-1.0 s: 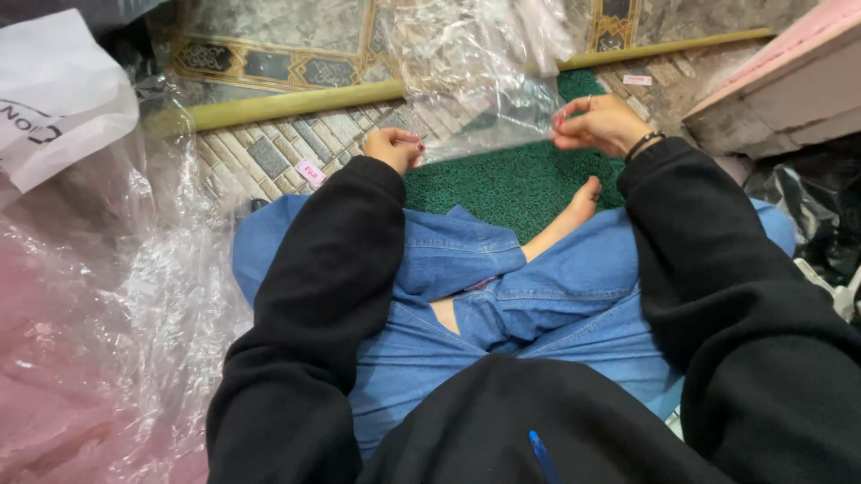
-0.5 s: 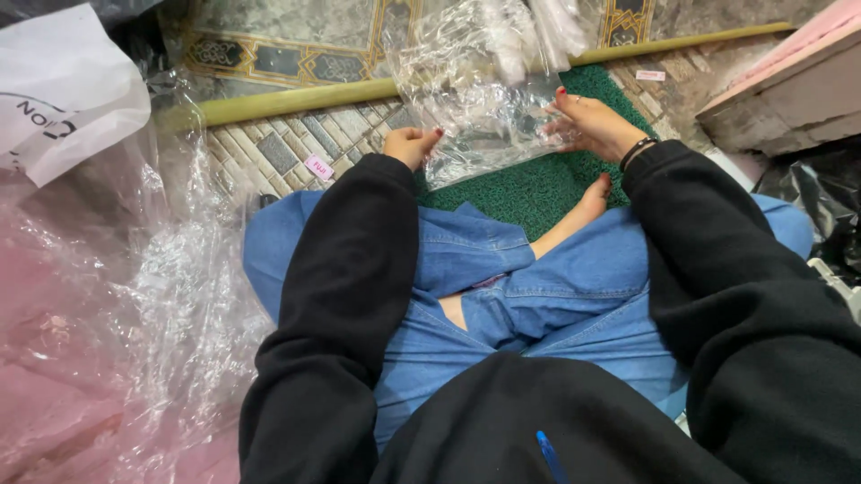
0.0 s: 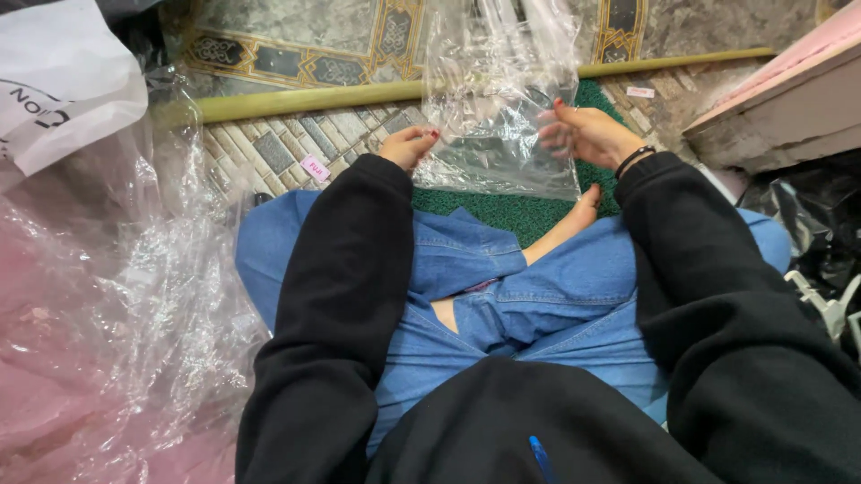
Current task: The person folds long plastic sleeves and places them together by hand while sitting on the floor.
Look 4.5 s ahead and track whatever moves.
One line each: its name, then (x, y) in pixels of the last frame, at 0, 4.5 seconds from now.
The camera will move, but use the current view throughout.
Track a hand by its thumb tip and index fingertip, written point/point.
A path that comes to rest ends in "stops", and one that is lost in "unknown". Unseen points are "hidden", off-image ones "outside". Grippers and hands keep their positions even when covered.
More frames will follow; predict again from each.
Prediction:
clear plastic sleeve: (498, 114) (489, 153)
left hand: (436, 135)/(432, 131) (444, 165)/(421, 163)
right hand: (555, 102)/(547, 115) (523, 172)/(536, 135)

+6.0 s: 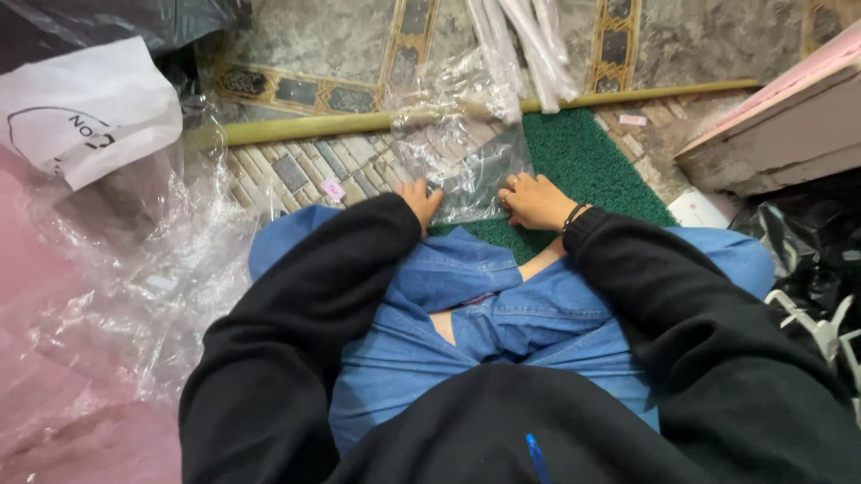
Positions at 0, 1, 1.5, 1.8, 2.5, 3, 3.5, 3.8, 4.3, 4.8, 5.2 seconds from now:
clear plastic sleeve: (460, 151) (460, 160) (457, 163) (452, 169) (470, 175) (471, 169) (465, 164) (470, 161) (465, 169) stops
left hand: (441, 195)/(436, 197) (414, 217)/(407, 208) (416, 225)/(392, 198) (417, 233)/(384, 194) (413, 212)/(413, 207) (418, 200)/(411, 186) (400, 193)/(395, 184) (447, 218)/(442, 191) (431, 207)/(426, 200) (419, 195)/(388, 166) (404, 158)/(394, 163)
right hand: (513, 223)/(512, 208) (500, 206)/(507, 198) (507, 213)/(506, 215) (487, 231)/(506, 218) (523, 211)/(520, 209) (520, 205)/(513, 195) (515, 206)/(519, 196) (528, 202)/(521, 198) (523, 195)/(523, 193) (520, 189)/(538, 169) (526, 166)/(534, 163)

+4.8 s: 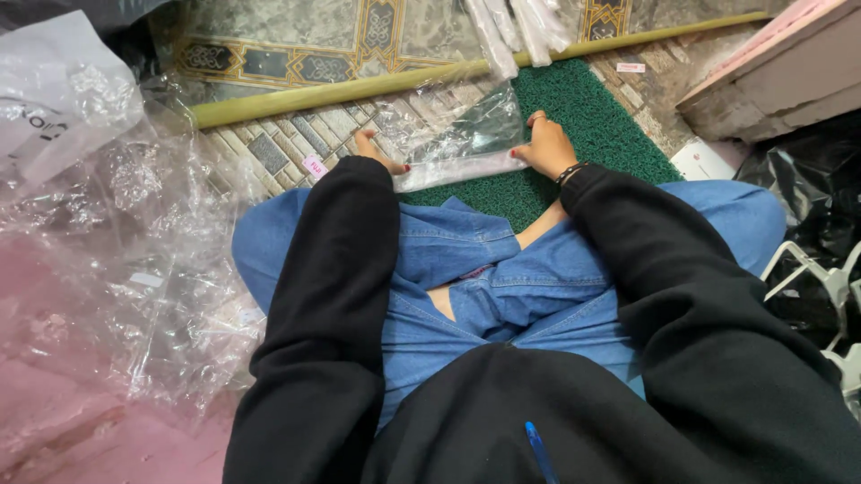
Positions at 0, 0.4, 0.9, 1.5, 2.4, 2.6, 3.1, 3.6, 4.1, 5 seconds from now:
clear plastic sleeve: (452, 140) (451, 134) (453, 155) (465, 152) (484, 142) (485, 144) (480, 148) (481, 151) (483, 152) (474, 150)
left hand: (409, 167)/(375, 139) (390, 130)/(380, 135) (425, 97)/(415, 61) outside/(425, 20) (490, 199)/(494, 143) (490, 198)/(493, 144) (482, 169)/(482, 138) (467, 187)/(471, 172) (464, 185)/(455, 157) (428, 151)/(397, 143)
right hand: (511, 152)/(530, 130) (516, 127)/(524, 124) (515, 145)/(513, 137) (518, 131)/(516, 128) (519, 94)/(524, 100) (515, 99)/(516, 103) (509, 205)/(500, 166) (513, 176)/(502, 168) (507, 187)/(509, 159) (508, 150)/(539, 119)

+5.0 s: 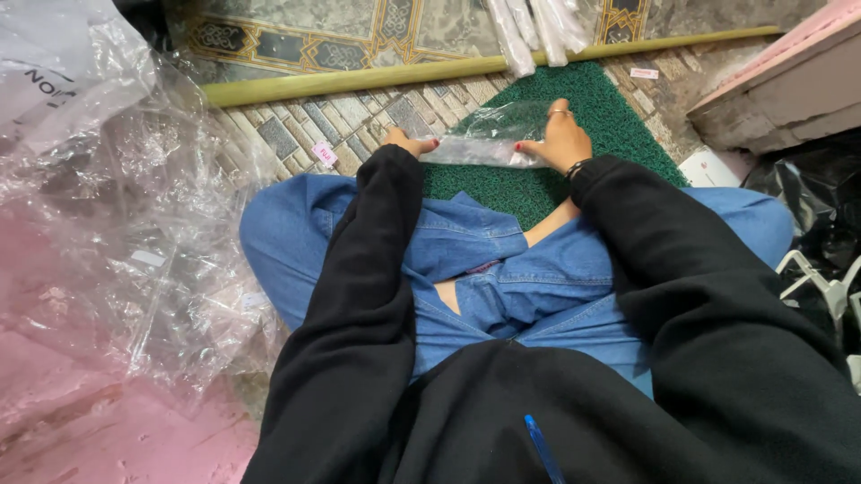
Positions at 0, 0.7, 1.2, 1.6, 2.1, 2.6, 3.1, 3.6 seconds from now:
clear plastic sleeve: (484, 142) (489, 99) (482, 98) (493, 96) (493, 107) (508, 112) (501, 102) (532, 66)
left hand: (437, 141)/(406, 131) (423, 100)/(422, 84) (407, 99)/(389, 88) (413, 94)/(415, 74) (415, 114)/(410, 105) (423, 134)/(421, 129) (436, 132)/(416, 106) (474, 133)/(470, 112)
right hand: (519, 145)/(553, 115) (557, 94)/(549, 89) (554, 92)/(576, 75) (575, 83)/(580, 67) (576, 90)/(564, 69) (610, 70)/(605, 74) (583, 78)/(595, 49) (509, 102)/(507, 97)

